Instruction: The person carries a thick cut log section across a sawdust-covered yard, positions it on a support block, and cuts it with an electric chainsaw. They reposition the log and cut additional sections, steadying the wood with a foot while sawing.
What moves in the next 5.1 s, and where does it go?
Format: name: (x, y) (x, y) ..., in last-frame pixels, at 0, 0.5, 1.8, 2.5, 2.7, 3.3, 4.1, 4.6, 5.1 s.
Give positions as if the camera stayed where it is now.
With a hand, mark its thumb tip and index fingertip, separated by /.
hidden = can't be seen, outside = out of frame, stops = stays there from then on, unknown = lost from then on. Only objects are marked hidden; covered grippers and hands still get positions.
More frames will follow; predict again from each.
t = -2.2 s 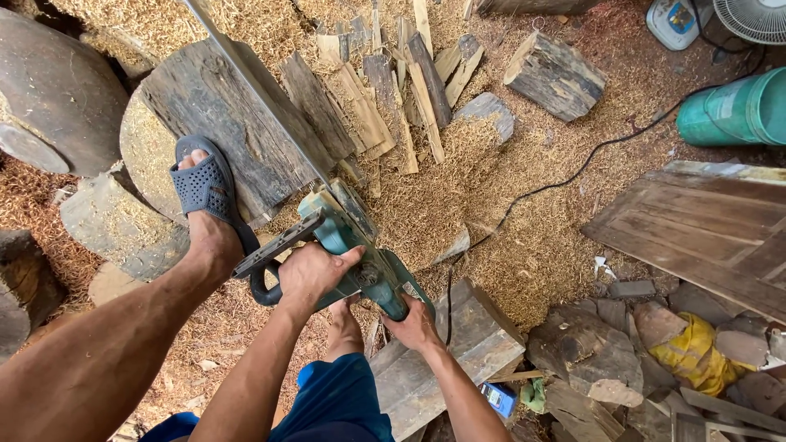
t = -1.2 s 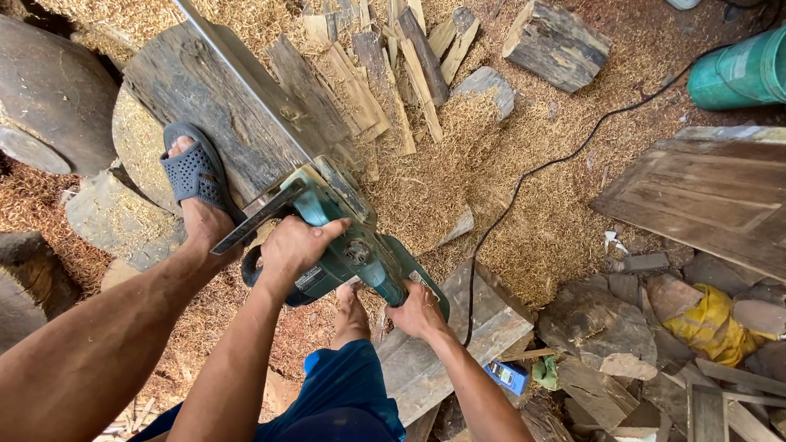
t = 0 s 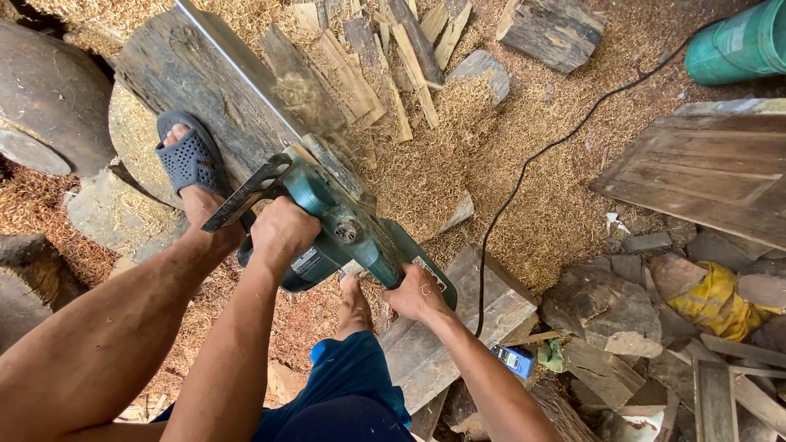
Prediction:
left hand: (311, 220)/(299, 219) (309, 219)/(296, 218) (296, 212)/(290, 211) (300, 210)/(291, 209) (309, 215)/(300, 216) (322, 235)/(313, 243) (307, 236)/(308, 242) (317, 237)/(311, 232) (321, 229)/(314, 234)
right hand: (388, 293)/(393, 282) (389, 295)/(393, 283) (361, 304)/(391, 273) (364, 293)/(390, 277) (380, 290)/(393, 282) (378, 281)/(383, 272) (384, 299)/(387, 286) (375, 301)/(385, 290) (382, 284)/(385, 274)

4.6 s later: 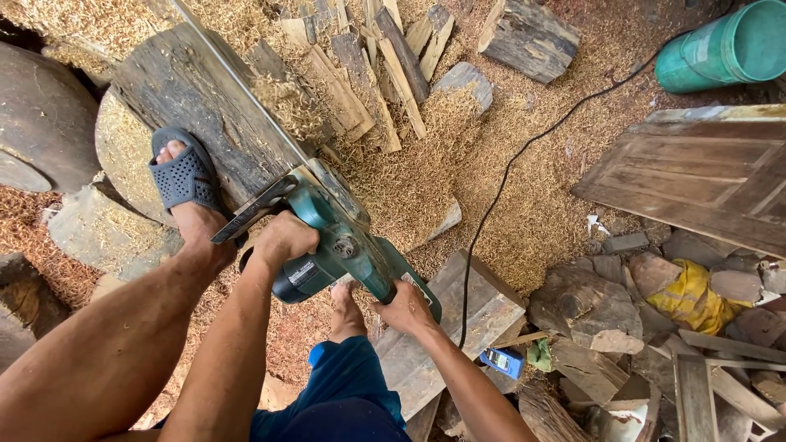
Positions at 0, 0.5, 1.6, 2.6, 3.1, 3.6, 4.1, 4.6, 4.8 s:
left hand: (315, 246)/(307, 241) (318, 238)/(310, 242) (314, 249)/(309, 245) (314, 253)/(308, 249) (316, 250)/(304, 250) (318, 248)/(303, 247) (316, 243)/(305, 246) (335, 219)/(315, 238) (333, 221)/(312, 240)
right hand: (374, 307)/(384, 295) (379, 289)/(382, 279) (386, 305)/(387, 294) (387, 314)/(390, 296) (387, 316)/(391, 301) (384, 315)/(388, 307) (379, 300)/(380, 294) (370, 293)/(370, 285) (369, 292)/(371, 284)

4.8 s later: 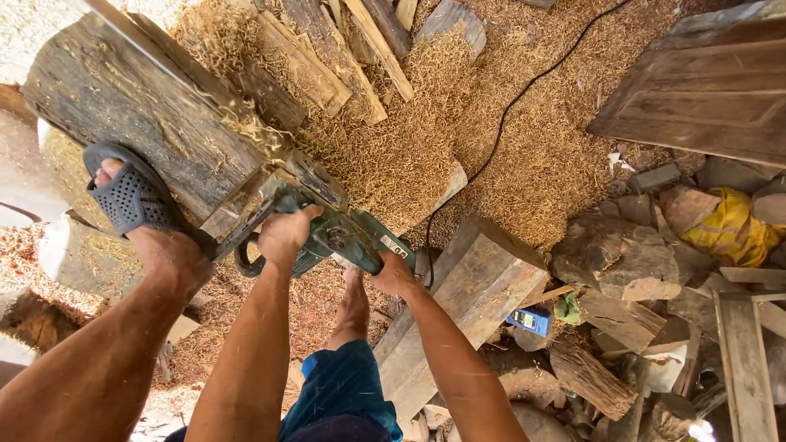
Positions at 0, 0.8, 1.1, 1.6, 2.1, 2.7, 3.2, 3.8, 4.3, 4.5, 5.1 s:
teal electric chainsaw: (317, 215) (314, 220) (312, 220) (343, 236) (373, 199) (353, 211) stops
thick log section with grey bark: (150, 113) (150, 113) (150, 113) (150, 113) (150, 113) (150, 113) (150, 113) (163, 123) (116, 171) (124, 167) (80, 158)
left hand: (319, 209)/(301, 232) (309, 203)/(302, 223) (306, 201)/(299, 220) (343, 223)/(323, 237) (382, 203)/(377, 212) (340, 214)/(331, 213) (232, 247)/(239, 249) (91, 138)/(106, 149) (21, 178)/(82, 167) outside/(51, 146) outside
right hand: (371, 275)/(372, 266) (376, 291)/(377, 282) (372, 294)/(373, 282) (380, 300)/(389, 282) (410, 405)/(429, 389) (437, 323)/(444, 311) (356, 222)/(374, 200) (183, 149)/(243, 95) (121, 242)/(109, 190) (106, 114)/(168, 83) (133, 111)/(140, 117)

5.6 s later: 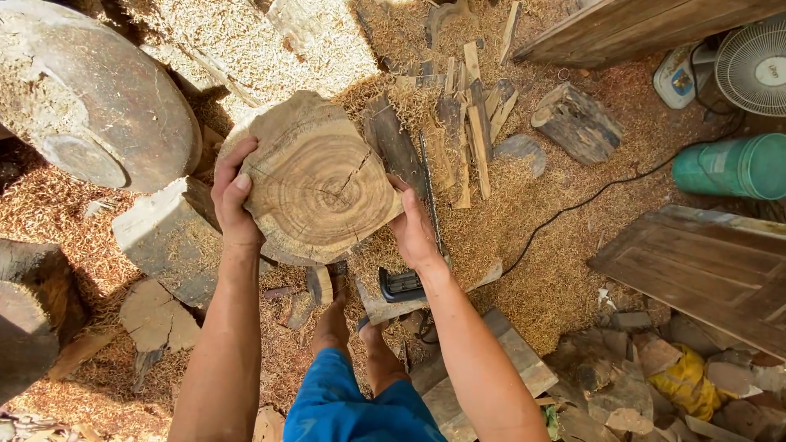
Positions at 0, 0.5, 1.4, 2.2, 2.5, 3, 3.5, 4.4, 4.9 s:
thick log section with grey bark: (316, 180) (328, 180) (328, 183) (336, 188) (346, 207) (352, 225) (345, 182) stops
left hand: (244, 179)/(252, 144) (265, 195)/(268, 152) (260, 198)/(262, 157) (298, 120)/(282, 109) (323, 147)/(285, 111) (295, 266)/(297, 276) (315, 239)/(278, 217) (408, 297)/(388, 292) (423, 294)/(396, 299)
right hand: (412, 193)/(388, 174) (422, 202)/(401, 185) (423, 207)/(402, 189) (401, 250)/(395, 228) (416, 275)/(392, 258) (429, 185)/(427, 178) (413, 218)/(421, 203) (451, 404)/(447, 403) unknown

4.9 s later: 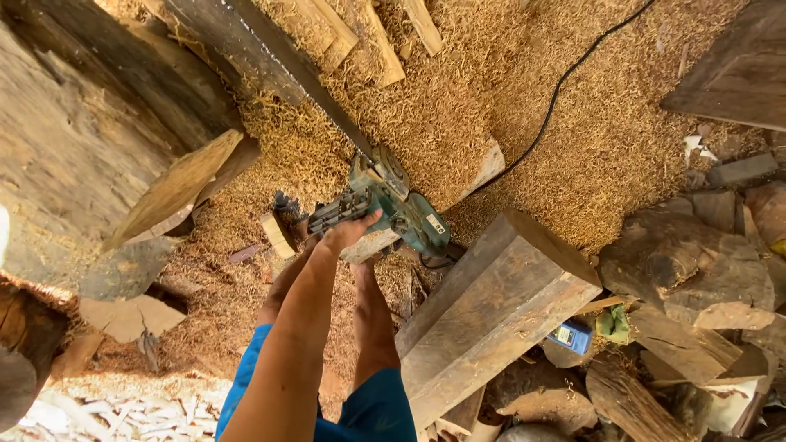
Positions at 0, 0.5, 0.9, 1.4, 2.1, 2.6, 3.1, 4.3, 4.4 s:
teal electric chainsaw: (383, 196) (368, 239) (333, 278) (274, 262) (268, 240) (271, 230) (254, 259) (237, 266) (234, 266)
left hand: (383, 222)/(364, 233) (379, 248)/(368, 261) (341, 322)/(312, 331) (282, 276)/(257, 295) (266, 256)/(239, 282) (270, 237)/(245, 259) (256, 268)/(227, 299) (232, 270)/(217, 294) (229, 269)/(215, 291)

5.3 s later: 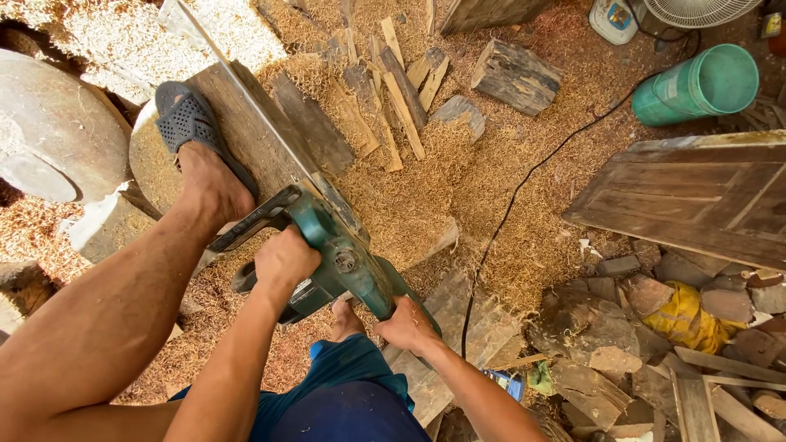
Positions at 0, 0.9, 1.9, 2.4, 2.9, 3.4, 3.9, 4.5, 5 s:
left hand: (318, 256)/(302, 245) (297, 243)/(285, 242) (314, 260)/(303, 259) (318, 258)/(304, 261) (306, 254)/(298, 254) (299, 257)/(297, 252) (302, 259)/(298, 253) (304, 260)/(297, 254) (309, 245)/(304, 248)
right hand: (379, 329)/(382, 316) (354, 331)/(364, 312) (368, 311)/(371, 294) (376, 311)/(375, 296) (371, 318)/(375, 302) (366, 324)/(378, 307) (364, 327)/(378, 308) (358, 332)/(384, 303) (371, 321)/(387, 306)

